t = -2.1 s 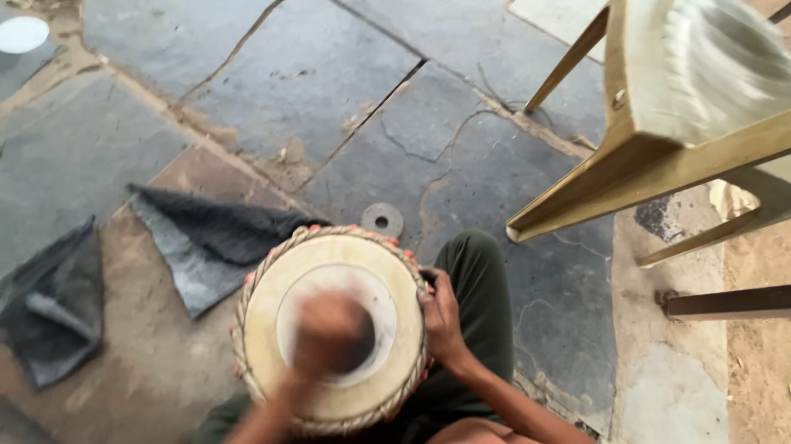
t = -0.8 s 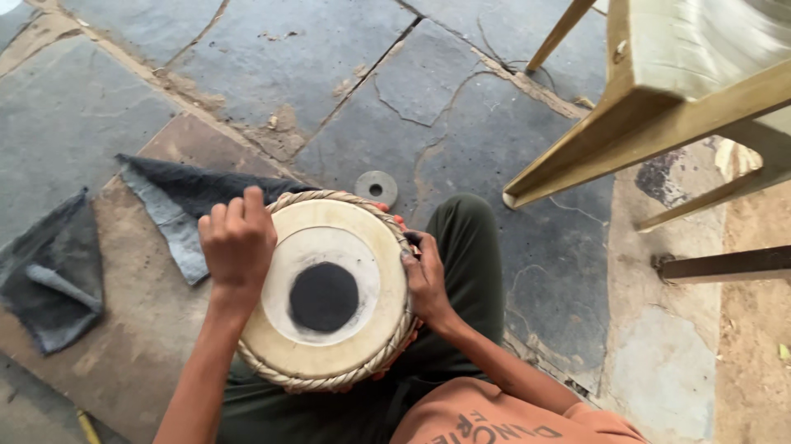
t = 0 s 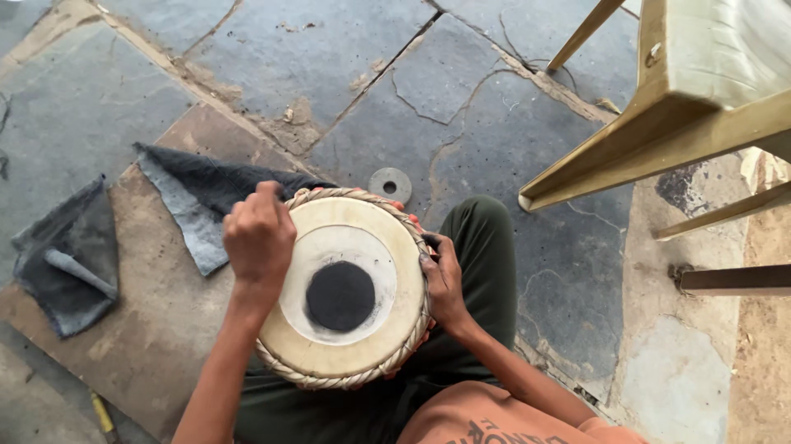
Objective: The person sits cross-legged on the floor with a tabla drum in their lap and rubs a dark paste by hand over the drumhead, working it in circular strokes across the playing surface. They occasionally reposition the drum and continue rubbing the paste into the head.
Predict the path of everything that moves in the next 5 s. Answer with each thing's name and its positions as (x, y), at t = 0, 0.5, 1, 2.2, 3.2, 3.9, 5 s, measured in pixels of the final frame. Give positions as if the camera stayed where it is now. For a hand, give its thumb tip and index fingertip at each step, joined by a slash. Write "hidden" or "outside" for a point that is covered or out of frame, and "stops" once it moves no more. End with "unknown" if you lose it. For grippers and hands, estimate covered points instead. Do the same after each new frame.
left hand: (299, 216)/(297, 230) (300, 203)/(296, 211) (330, 223)/(323, 240) (360, 225)/(344, 231) (354, 252)/(347, 249) (369, 266)/(363, 267) (344, 240)/(339, 242)
right hand: (428, 259)/(423, 238) (427, 254)/(423, 236) (424, 255)/(420, 236) (420, 256)/(416, 238) (430, 247)/(423, 229) (431, 246)/(423, 227) (434, 241)/(426, 226)

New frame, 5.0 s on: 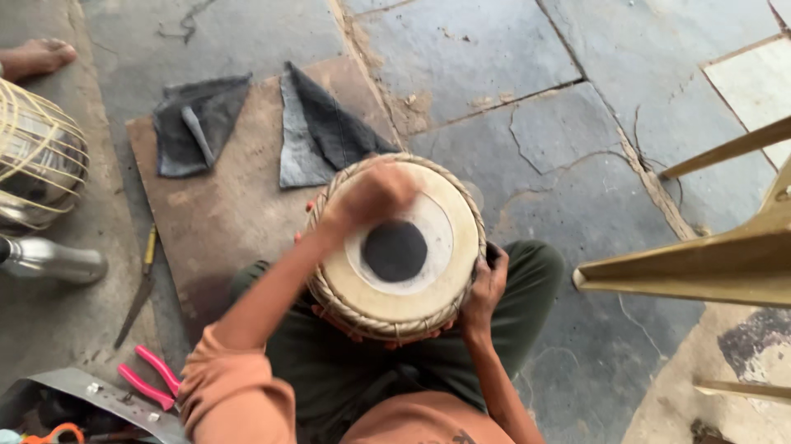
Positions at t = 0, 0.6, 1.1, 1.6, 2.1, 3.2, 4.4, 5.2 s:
left hand: (412, 212)/(407, 212) (417, 218)/(413, 218) (437, 275)/(433, 275) (423, 249)/(420, 249) (413, 219)/(411, 219) (412, 200)/(408, 202) (425, 252)/(423, 251) (432, 272)/(426, 275)

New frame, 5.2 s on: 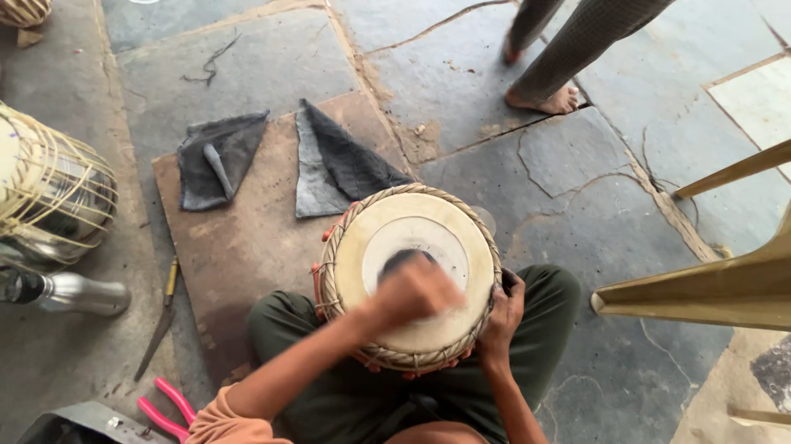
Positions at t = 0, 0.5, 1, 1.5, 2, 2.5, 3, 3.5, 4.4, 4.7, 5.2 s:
left hand: (448, 300)/(442, 302) (429, 282)/(424, 284) (445, 294)/(439, 300) (449, 305)/(444, 302) (435, 268)/(431, 265) (411, 221)/(407, 225) (428, 253)/(422, 253) (437, 288)/(433, 288) (401, 250)/(398, 252) (440, 310)/(432, 311) (412, 231)/(411, 236)

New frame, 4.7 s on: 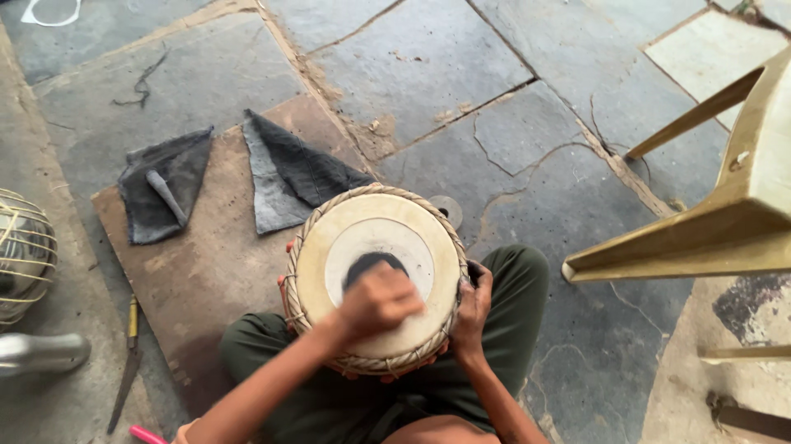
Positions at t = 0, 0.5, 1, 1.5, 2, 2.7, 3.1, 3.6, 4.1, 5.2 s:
left hand: (413, 307)/(406, 310) (376, 232)/(376, 237) (375, 212)/(376, 215) (422, 263)/(421, 263) (408, 244)/(408, 242) (424, 274)/(426, 272) (404, 243)/(402, 243) (405, 266)/(406, 265) (410, 285)/(404, 286) (403, 267)/(398, 268)

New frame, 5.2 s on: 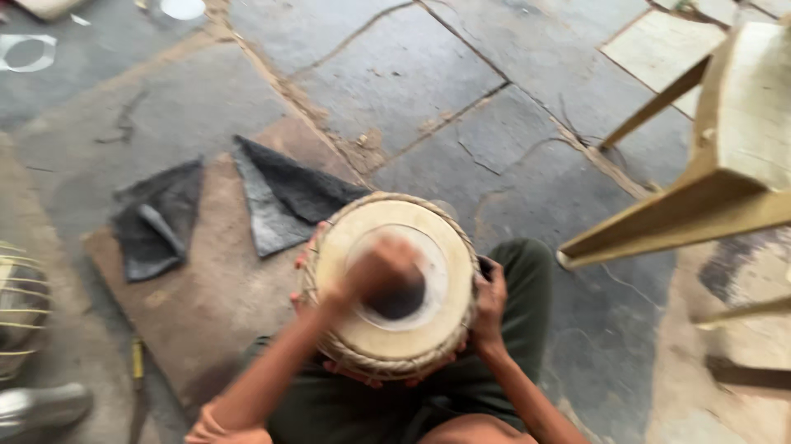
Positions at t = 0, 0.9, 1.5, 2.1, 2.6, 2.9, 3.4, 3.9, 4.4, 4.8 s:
left hand: (414, 270)/(409, 271) (416, 252)/(409, 253) (388, 212)/(383, 221) (453, 336)/(453, 335) (451, 307)/(458, 309) (411, 220)/(414, 219) (415, 230)/(427, 222) (387, 201)/(384, 197) (382, 232)/(381, 236) (397, 302)/(398, 304)

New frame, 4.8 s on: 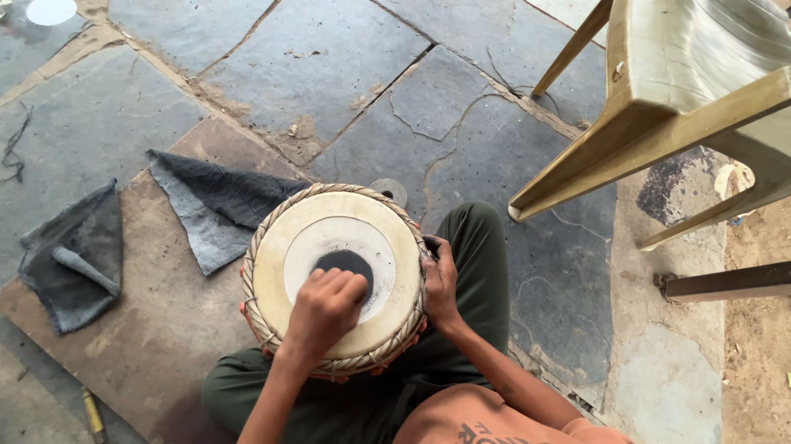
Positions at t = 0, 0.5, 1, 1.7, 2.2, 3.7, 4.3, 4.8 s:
tabla drum with orange straps: (335, 280) (335, 281) (339, 280) (340, 279) (343, 271) (346, 266) (348, 257) (346, 256)
small polishing stone: hidden hidden (327, 286) (304, 307) (321, 324) (331, 203) (324, 226) (319, 247)
left hand: (352, 293)/(353, 296) (318, 252)/(316, 254) (339, 275)/(326, 273) (328, 350)/(277, 347) (395, 347)/(309, 329) (411, 331)/(312, 320) stops
right hand: (427, 254)/(422, 235) (423, 255)/(419, 237) (360, 278)/(357, 246) (307, 317)/(298, 305) (317, 333)/(318, 310) (329, 233)/(314, 220) (341, 309)/(335, 293) (321, 258)/(309, 243)

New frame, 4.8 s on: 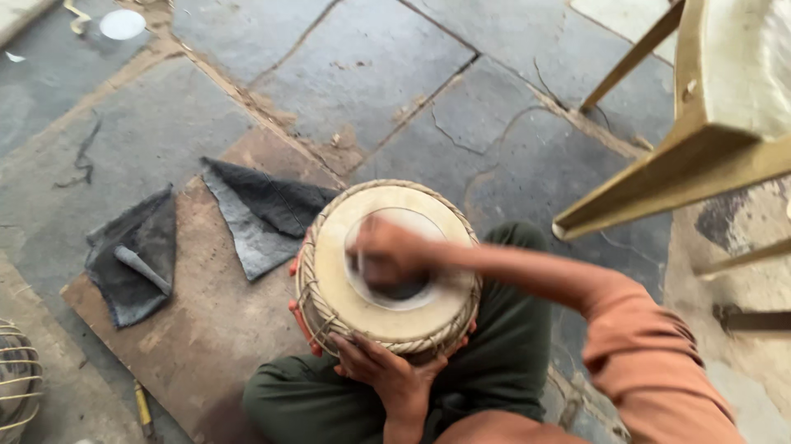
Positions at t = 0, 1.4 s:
small polishing stone: (362, 261) (374, 218)
right hand: (364, 273)/(352, 258) (355, 228)/(371, 214)

